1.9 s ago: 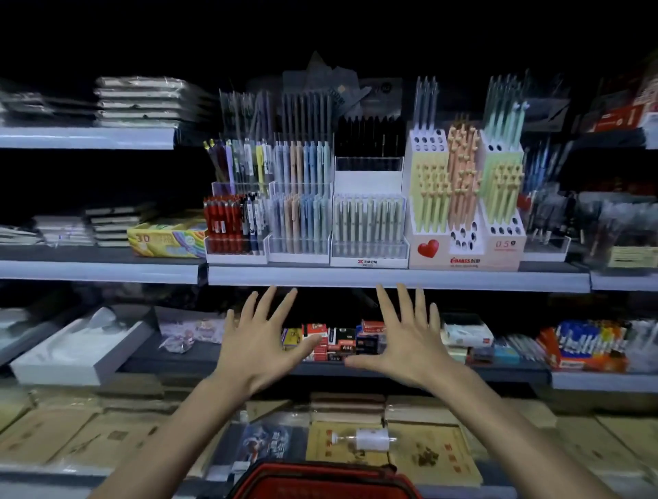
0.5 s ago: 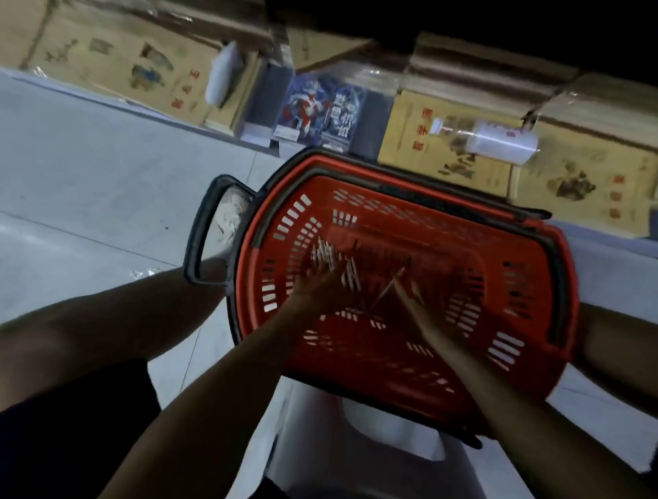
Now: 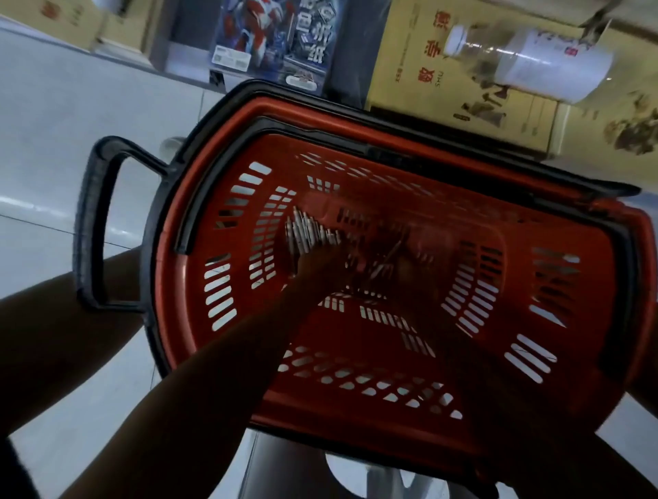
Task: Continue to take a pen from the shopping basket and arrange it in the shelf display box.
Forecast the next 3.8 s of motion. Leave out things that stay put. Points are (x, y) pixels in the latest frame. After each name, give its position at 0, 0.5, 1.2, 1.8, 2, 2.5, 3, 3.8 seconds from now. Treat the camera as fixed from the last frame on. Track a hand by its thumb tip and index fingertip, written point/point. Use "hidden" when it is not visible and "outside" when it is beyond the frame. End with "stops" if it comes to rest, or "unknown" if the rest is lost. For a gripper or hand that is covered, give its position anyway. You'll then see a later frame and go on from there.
white retractable pen: hidden hidden (330, 242) (326, 247) (324, 260) (468, 373) hidden hidden
white retractable pen: (387, 259) (386, 257) (375, 235) (391, 236) (410, 236) (605, 236) hidden hidden

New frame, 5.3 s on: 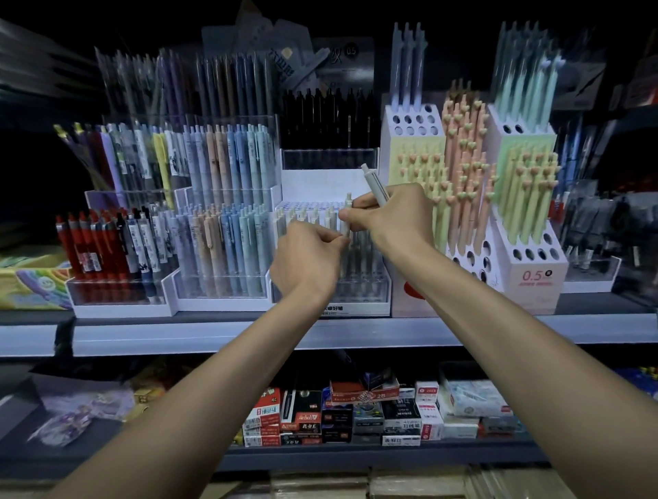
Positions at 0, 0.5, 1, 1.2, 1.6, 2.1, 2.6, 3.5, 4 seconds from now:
white retractable pen: (347, 221) (340, 239) (340, 243) (339, 243) (342, 241) hidden hidden hidden hidden
white retractable pen: (377, 189) (368, 206) (365, 210) (363, 209) (375, 220) (368, 286) (366, 263) (355, 243) (354, 244)
left hand: (341, 232)/(341, 248) (336, 248)/(338, 268) (339, 253)/(340, 269) (338, 256)/(337, 270) (345, 277)/(345, 295) (373, 322)/(377, 323) (362, 301)/(364, 310) (353, 260)/(349, 268) (350, 263)/(348, 269)
right hand: (340, 211)/(356, 213) (334, 224)/(350, 226) (334, 230)/(351, 232) (333, 229)/(349, 231) (340, 242)/(357, 245) (362, 256)/(362, 250) (363, 246)/(370, 237) (353, 226)/(361, 236) (355, 231)/(364, 244)

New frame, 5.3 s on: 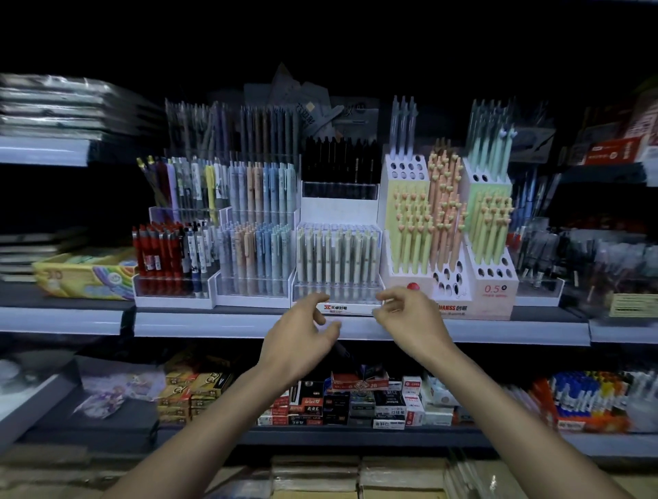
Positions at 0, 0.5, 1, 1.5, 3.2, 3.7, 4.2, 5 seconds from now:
left hand: (339, 318)/(330, 293) (297, 384)/(275, 311) (256, 462)/(237, 385) outside unknown
right hand: (376, 308)/(377, 296) (324, 402)/(366, 309) outside/(332, 378) outside/(305, 493) unknown

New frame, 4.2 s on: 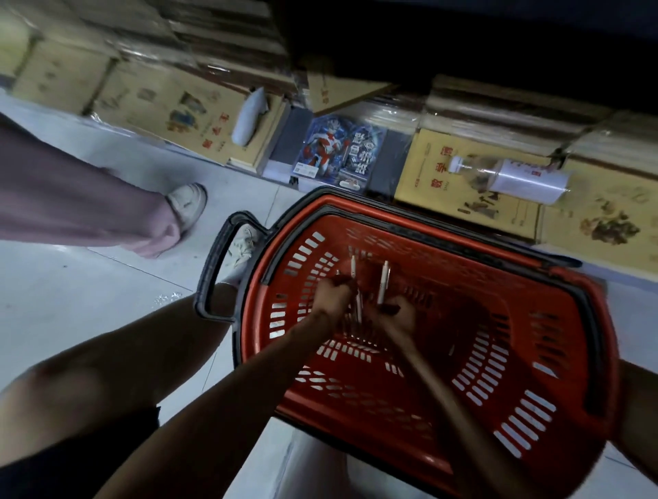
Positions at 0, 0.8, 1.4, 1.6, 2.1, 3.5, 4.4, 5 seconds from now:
white retractable pen: (355, 283) (356, 268) hidden hidden hidden hidden hidden hidden
white retractable pen: (382, 285) (426, 273) hidden hidden hidden hidden hidden hidden
left hand: (353, 289)/(362, 288) (351, 283)/(371, 275) unknown
right hand: (366, 313)/(377, 306) (419, 297)/(423, 317) unknown

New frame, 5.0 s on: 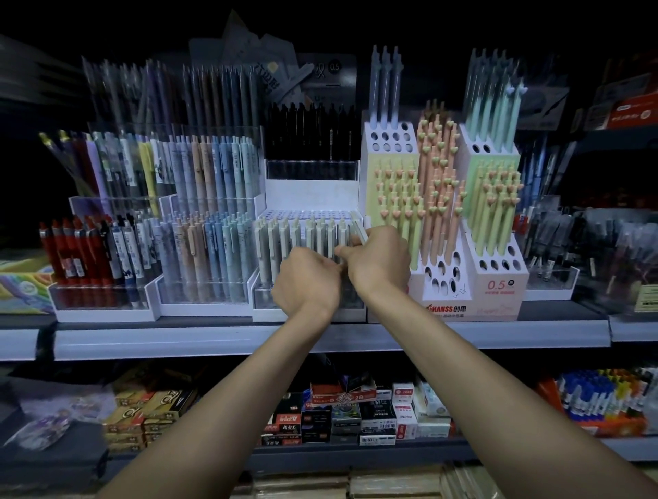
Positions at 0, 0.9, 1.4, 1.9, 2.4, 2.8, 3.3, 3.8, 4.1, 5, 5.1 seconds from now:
white retractable pen: (362, 233) (391, 286) (385, 295) (366, 267) (361, 230) (357, 243) (352, 253) (352, 253) hidden hidden hidden
left hand: (331, 265)/(333, 280) (358, 300)/(367, 301) (387, 323)/(387, 322) (366, 286)/(362, 281) (360, 241)/(362, 254) (356, 250)/(358, 265) (339, 281)/(348, 292) (335, 290)/(348, 299) (334, 289)/(343, 303) (306, 362)/(284, 305) (291, 388)/(266, 316)
right hand: (342, 247)/(355, 255) (377, 233)/(367, 244) (358, 250)/(376, 232) (367, 233)/(375, 225) (362, 210)/(366, 203) (359, 223)/(363, 230) (363, 237)/(360, 244) (369, 245)/(370, 257) (368, 251)/(370, 260) (312, 342)/(369, 289) (306, 371)/(372, 297)

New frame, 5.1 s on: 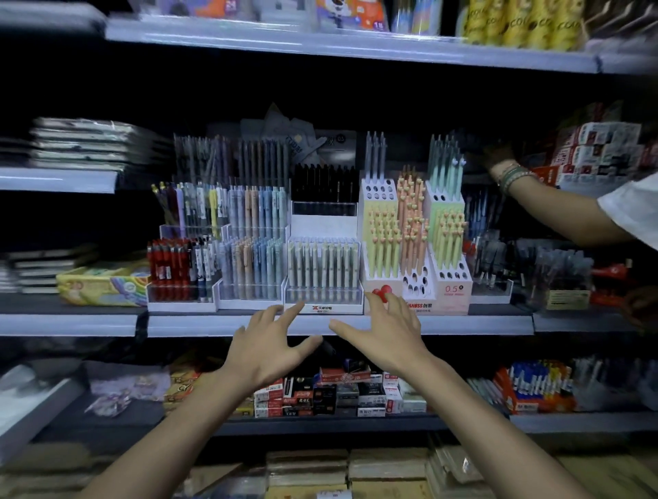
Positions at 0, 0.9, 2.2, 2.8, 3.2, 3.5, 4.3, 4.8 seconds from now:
white retractable pen: hidden hidden hidden hidden hidden outside outside (259, 415)
white retractable pen: hidden hidden hidden hidden hidden outside outside (293, 399)
left hand: (322, 332)/(303, 298) outside/(230, 480) unknown
right hand: (332, 320)/(367, 288) outside/(301, 463) unknown

